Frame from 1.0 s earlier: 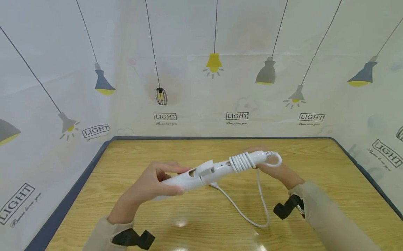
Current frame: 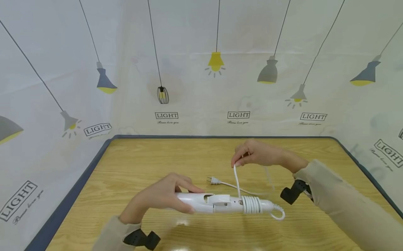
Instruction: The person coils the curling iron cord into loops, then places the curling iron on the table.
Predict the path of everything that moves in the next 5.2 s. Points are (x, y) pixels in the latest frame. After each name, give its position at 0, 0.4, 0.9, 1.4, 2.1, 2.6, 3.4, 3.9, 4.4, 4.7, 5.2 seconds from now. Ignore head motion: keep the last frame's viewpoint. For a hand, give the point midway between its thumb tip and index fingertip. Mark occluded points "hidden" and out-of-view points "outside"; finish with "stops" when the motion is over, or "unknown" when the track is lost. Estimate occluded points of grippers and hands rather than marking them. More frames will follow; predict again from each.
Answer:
white curling iron with cord: (217, 204) (214, 192) (207, 177) (203, 163) (188, 149) (200, 155) (208, 182) (212, 198) (213, 195) (211, 188) (208, 177)
left hand: (199, 196) (199, 190) (198, 179) (192, 168) (177, 158) (183, 163) (187, 182) (193, 192) (197, 192) (199, 188) (198, 179)

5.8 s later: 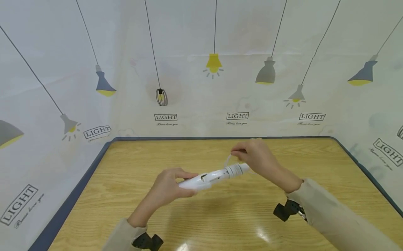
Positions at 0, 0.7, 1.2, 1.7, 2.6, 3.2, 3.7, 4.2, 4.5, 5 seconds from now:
white curling iron with cord: (210, 178) (204, 175) (196, 157) (197, 152) (209, 178) (212, 200) (213, 204) (210, 183) (206, 177) (199, 162)
left hand: (198, 182) (197, 177) (187, 164) (186, 159) (191, 178) (193, 194) (195, 197) (198, 183) (197, 179) (190, 168)
right hand: (230, 153) (227, 163) (231, 166) (238, 164) (237, 172) (231, 175) (224, 174) (226, 169) (226, 168) (225, 165)

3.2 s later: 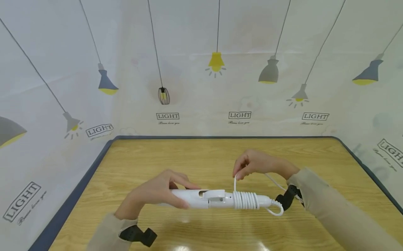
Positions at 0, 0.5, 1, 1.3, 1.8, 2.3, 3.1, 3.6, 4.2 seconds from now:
white curling iron with cord: (214, 199) (215, 204) (212, 182) (208, 176) (201, 162) (193, 152) (206, 157) (215, 174) (226, 210)
left hand: (195, 193) (197, 197) (200, 182) (199, 178) (192, 167) (184, 158) (193, 164) (197, 177) (207, 201)
right hand: (234, 175) (226, 174) (229, 169) (228, 167) (227, 164) (238, 165) (240, 164) (235, 158) (238, 174)

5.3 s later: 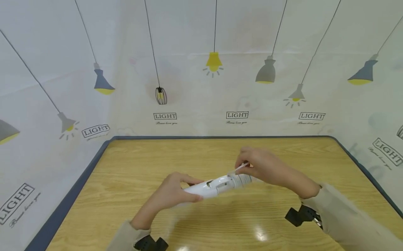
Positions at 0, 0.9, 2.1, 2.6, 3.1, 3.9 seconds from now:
white curling iron with cord: (217, 186) (198, 153) (211, 169) (213, 189) (216, 212) (213, 185)
left hand: (205, 187) (188, 160) (196, 173) (195, 188) (195, 202) (201, 185)
right hand: (235, 170) (236, 163) (232, 164) (228, 173) (232, 187) (224, 169)

